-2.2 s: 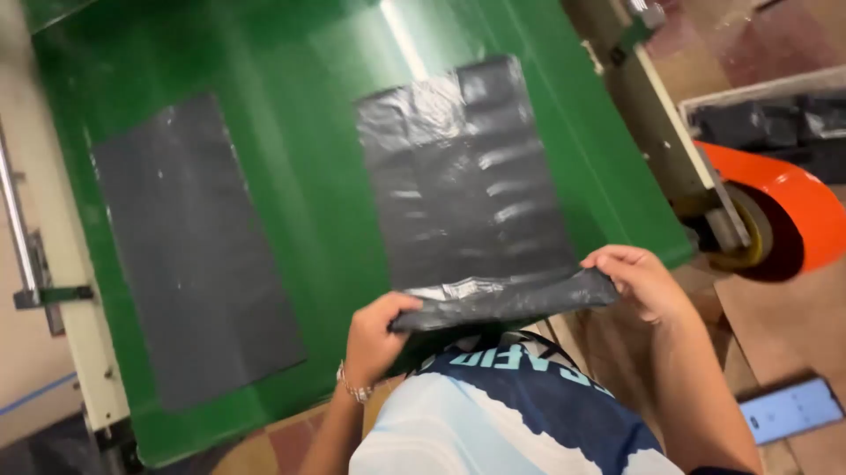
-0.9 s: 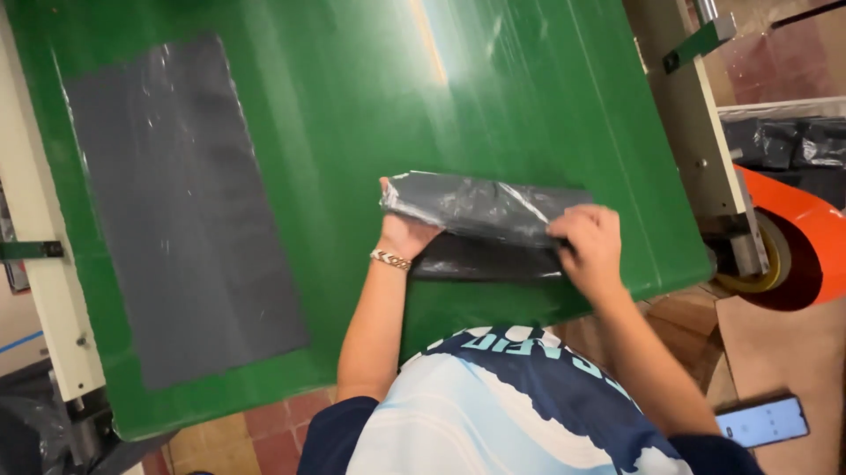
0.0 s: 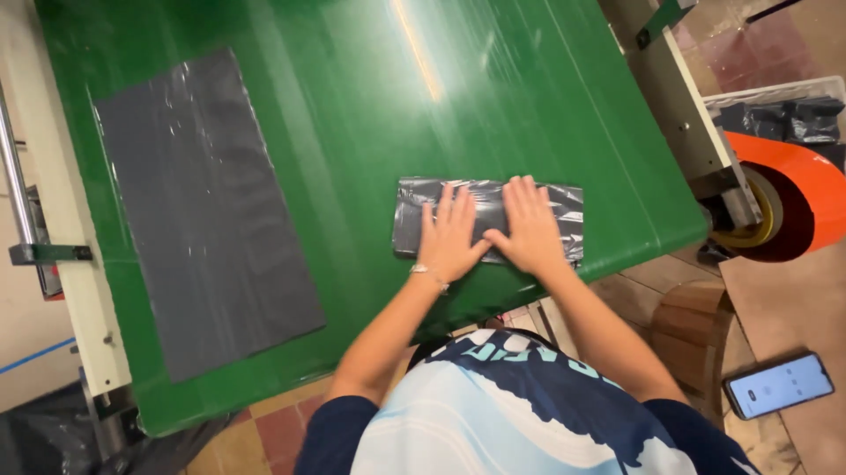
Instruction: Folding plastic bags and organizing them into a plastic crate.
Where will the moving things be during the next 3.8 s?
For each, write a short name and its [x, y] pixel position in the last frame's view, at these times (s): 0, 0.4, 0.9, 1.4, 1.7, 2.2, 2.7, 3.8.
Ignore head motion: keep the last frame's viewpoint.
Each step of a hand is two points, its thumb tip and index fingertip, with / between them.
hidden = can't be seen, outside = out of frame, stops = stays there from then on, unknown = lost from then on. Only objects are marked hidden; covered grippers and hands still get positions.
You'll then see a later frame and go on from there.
black plastic bag: [489, 220] [494, 229] [533, 233] [541, 227] stops
black plastic bag: [208, 215] [208, 215] [208, 215] [208, 215] [208, 215] [214, 221] [221, 236] [265, 213]
left hand: [492, 242]/[472, 201] [430, 266]/[426, 268] [504, 214]/[488, 223] [395, 290]/[363, 257] [320, 345]/[279, 308] [282, 323]/[259, 307] [181, 385]/[175, 376] [141, 187]/[106, 188]
right hand: [484, 233]/[506, 186] [456, 289]/[457, 239] [547, 260]/[539, 252] [443, 282]/[436, 269] [306, 286]/[298, 268] [289, 289]/[271, 301] [314, 317]/[306, 312] [254, 144]/[262, 125]

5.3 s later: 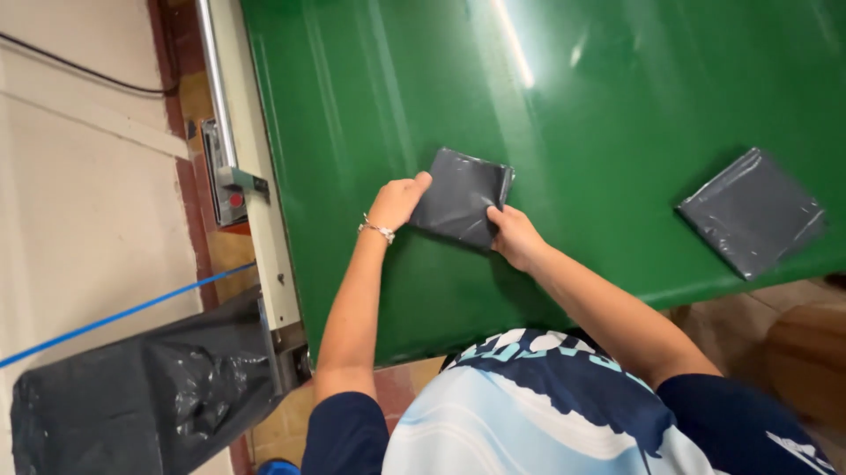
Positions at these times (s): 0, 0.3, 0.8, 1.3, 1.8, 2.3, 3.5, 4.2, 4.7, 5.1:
black plastic bag: [461, 198] [477, 200] [757, 206] [735, 214] outside outside outside outside outside hidden
left hand: [427, 178]/[424, 199] [460, 182]/[446, 183] [741, 169]/[708, 166] [736, 192]/[695, 173] outside outside [760, 350]/[767, 326] [704, 308]/[712, 266] [704, 280]/[705, 278] [703, 194]/[709, 197]
right hand: [485, 206]/[478, 208] [490, 218]/[487, 215] [771, 221]/[805, 201] [769, 233]/[801, 208] outside outside outside [822, 205]/[817, 205] outside outside

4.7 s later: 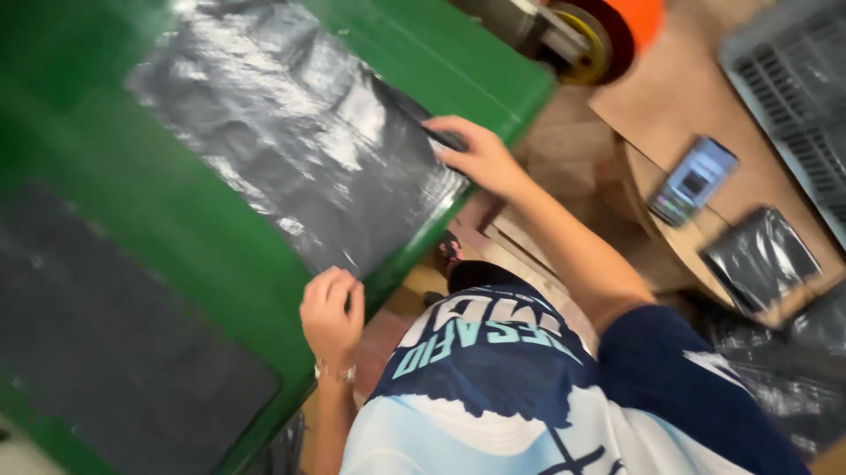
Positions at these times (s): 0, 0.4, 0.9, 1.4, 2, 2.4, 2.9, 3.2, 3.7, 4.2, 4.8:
black plastic bag: [304, 132] [249, 96] [280, 94] [262, 88] [277, 136] [293, 143] [317, 151] [347, 141] [343, 149] stops
left hand: [357, 282]/[355, 281] [274, 237]/[278, 237] [185, 115]/[187, 124] [197, 125]/[252, 115] [247, 189]/[204, 184] [318, 180]/[267, 154] [339, 227]/[328, 230] [295, 138]/[318, 155] [299, 251]/[263, 245] [277, 390]/[237, 383] [188, 474]/[177, 456]
right hand: [439, 152]/[428, 126] [436, 100]/[423, 124] [281, 19]/outside [280, 28]/[268, 15] [371, 127]/[368, 123] [318, 152]/[300, 101] [344, 228]/[318, 215] [384, 148]/[377, 148] [367, 208]/[363, 197] [238, 364]/[219, 353] [195, 395]/[198, 400]

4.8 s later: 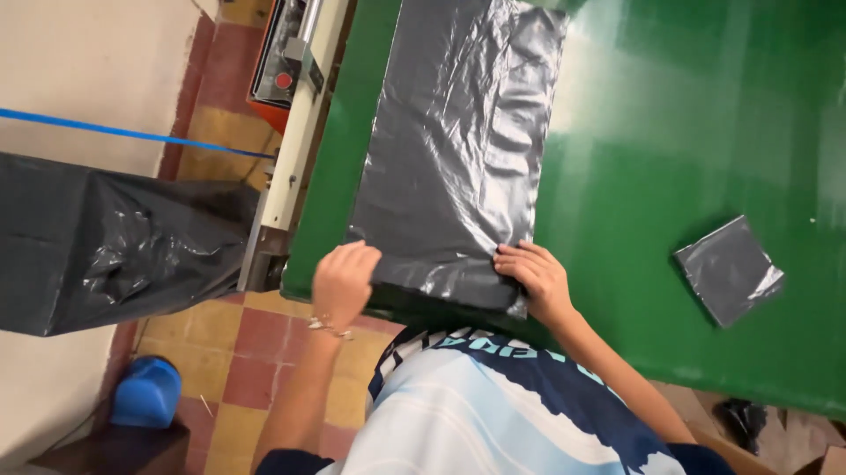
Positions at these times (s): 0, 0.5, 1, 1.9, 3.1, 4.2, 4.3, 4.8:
black plastic bag: [456, 158] [473, 157] [475, 144] [469, 141] [499, 197] [728, 269] [716, 270] [701, 267]
left hand: [362, 269]/[380, 254] [424, 120]/[423, 112] [437, 64]/[428, 52] [394, 42]/[443, 88] [478, 149]/[467, 173] [739, 241]/[730, 227] [722, 241]/[712, 226] [704, 245]/[692, 224]
right hand: [504, 269]/[494, 271] [568, 181]/[567, 173] [548, 93]/[573, 57] [541, 115]/[541, 108] [519, 234]/[510, 231] [754, 297]/[796, 290] [741, 298]/[781, 287] [735, 296]/[774, 290]

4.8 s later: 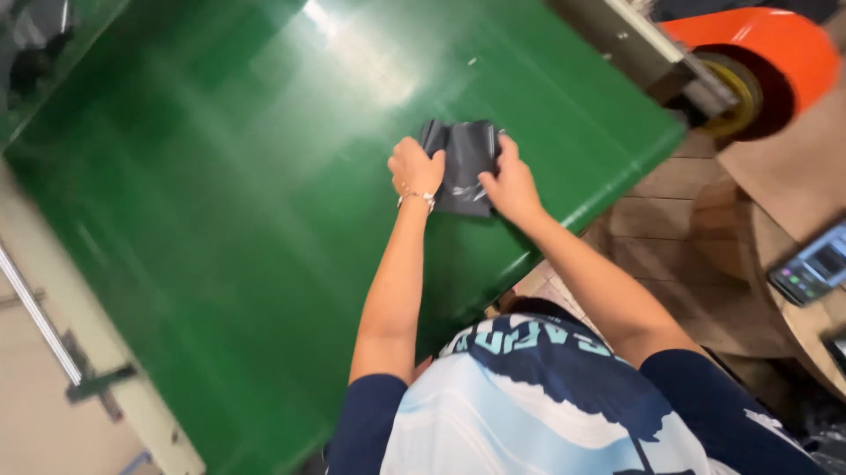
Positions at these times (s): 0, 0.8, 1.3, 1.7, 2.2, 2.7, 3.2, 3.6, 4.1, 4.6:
black plastic bag: [461, 166] [643, 290] outside outside outside stops
left hand: [442, 154]/[418, 151] [677, 297]/[684, 277] [770, 322]/[779, 305] [811, 326]/[813, 303] outside [837, 362]/outside [791, 351]/[791, 337] [738, 334]/[735, 322] [679, 319]/[681, 307] [549, 319]/[546, 309]
right hand: [481, 176]/[500, 139] [666, 302]/[684, 274] outside outside outside outside outside outside outside [608, 257]/[612, 239]

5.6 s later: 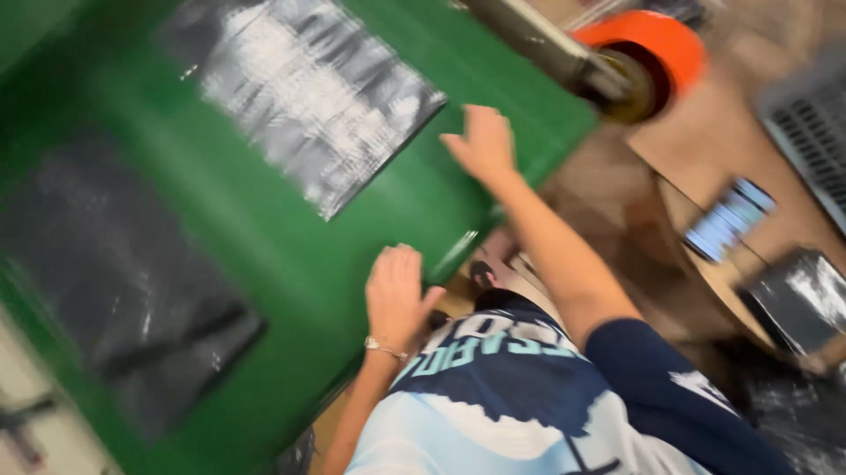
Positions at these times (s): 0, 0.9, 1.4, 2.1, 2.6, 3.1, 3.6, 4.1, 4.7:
black plastic bag: [307, 95] [343, 103] [353, 90] [418, 169] [375, 172] [399, 159] [401, 165] [409, 159] [405, 174]
left hand: [441, 291]/[418, 255] [458, 226]/[421, 206] [397, 215]/[398, 206] [403, 291]/[406, 281] [312, 168]/[306, 165] [319, 165]/[312, 165] [302, 153]/[291, 155] [305, 166]/[355, 146] [348, 224]/[314, 217]
right hand: [450, 137]/[465, 111] [444, 143]/[449, 146] [463, 117]/[459, 80] [550, 176]/[552, 169] [440, 88]/[449, 102] [436, 101]/[440, 96] [393, 89]/[379, 52] [412, 92]/[405, 87] [470, 166]/[460, 147]

